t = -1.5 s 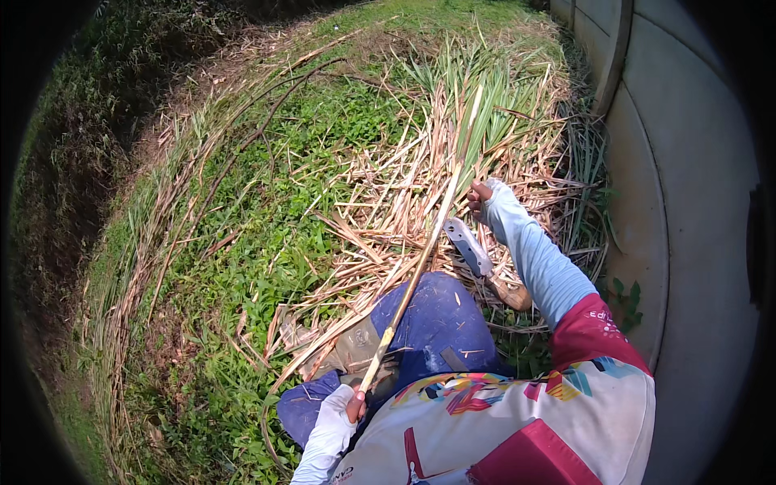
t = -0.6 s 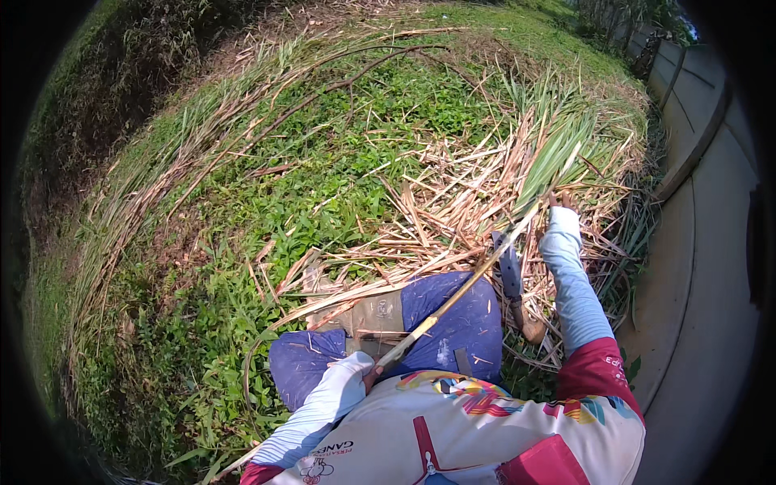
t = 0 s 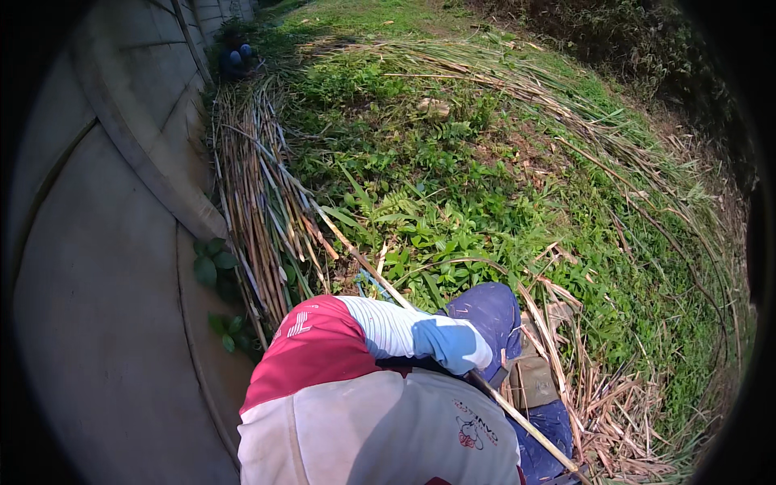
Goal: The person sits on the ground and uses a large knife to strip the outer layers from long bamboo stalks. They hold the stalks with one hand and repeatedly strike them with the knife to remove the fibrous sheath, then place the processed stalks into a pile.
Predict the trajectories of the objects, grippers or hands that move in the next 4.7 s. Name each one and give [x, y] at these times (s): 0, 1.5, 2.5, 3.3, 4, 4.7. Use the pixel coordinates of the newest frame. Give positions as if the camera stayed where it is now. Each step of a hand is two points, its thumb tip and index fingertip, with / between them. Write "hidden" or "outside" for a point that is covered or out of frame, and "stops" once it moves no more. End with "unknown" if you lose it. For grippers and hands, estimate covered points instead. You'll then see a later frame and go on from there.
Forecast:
long pale bamboo stalk: [398, 298] [365, 200] [314, 210] [232, 223] [264, 221] [278, 205]
left hand: [461, 370]/[472, 367] [310, 141]/[308, 141] [375, 255]/[378, 261] [245, 258]/[250, 257] [288, 265]/[286, 274] [297, 236]/[298, 240]
right hand: [514, 387]/[539, 365] [552, 433]/[560, 424] [463, 332]/[469, 339] [556, 365]/[552, 373] [549, 378]/[550, 386] [520, 370]/[520, 379]

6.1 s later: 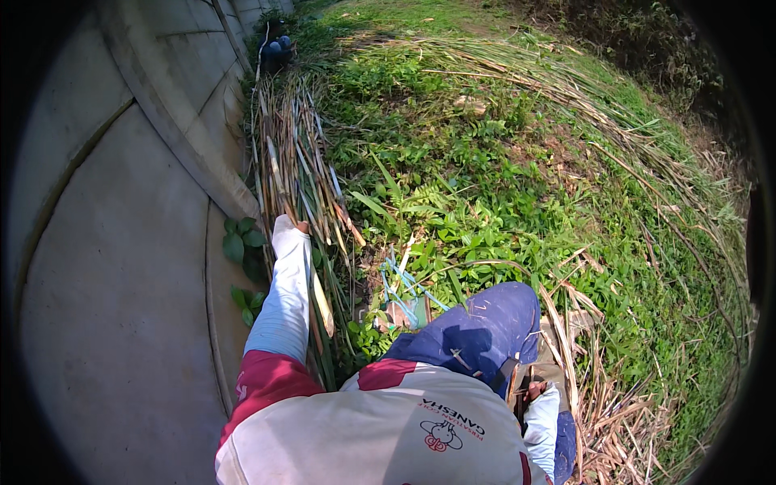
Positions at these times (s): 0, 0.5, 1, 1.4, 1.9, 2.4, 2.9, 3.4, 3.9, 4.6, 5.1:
long pale bamboo stalk: [274, 167] [267, 203] [269, 200] [273, 200] hidden hidden hidden hidden hidden hidden hidden
left hand: [305, 222]/[296, 219] [283, 270]/[280, 269] [304, 258]/[300, 262] [303, 260]/[298, 259] [277, 239]/[275, 240] [444, 240]/[437, 198] [467, 311]/[475, 287] [379, 176]/[351, 151] [350, 165]/[330, 156] [330, 165]/[327, 167] [339, 158]/[337, 160]
right hand: [530, 384]/[532, 391] [528, 384]/[531, 391] [528, 385]/[529, 390] [527, 385]/[528, 391] [525, 384]/[528, 388] [578, 398]/[601, 384] [580, 422]/[598, 408] [577, 412]/[592, 401] [573, 413]/[585, 407] [564, 410]/[571, 411] [570, 422]/[564, 424]

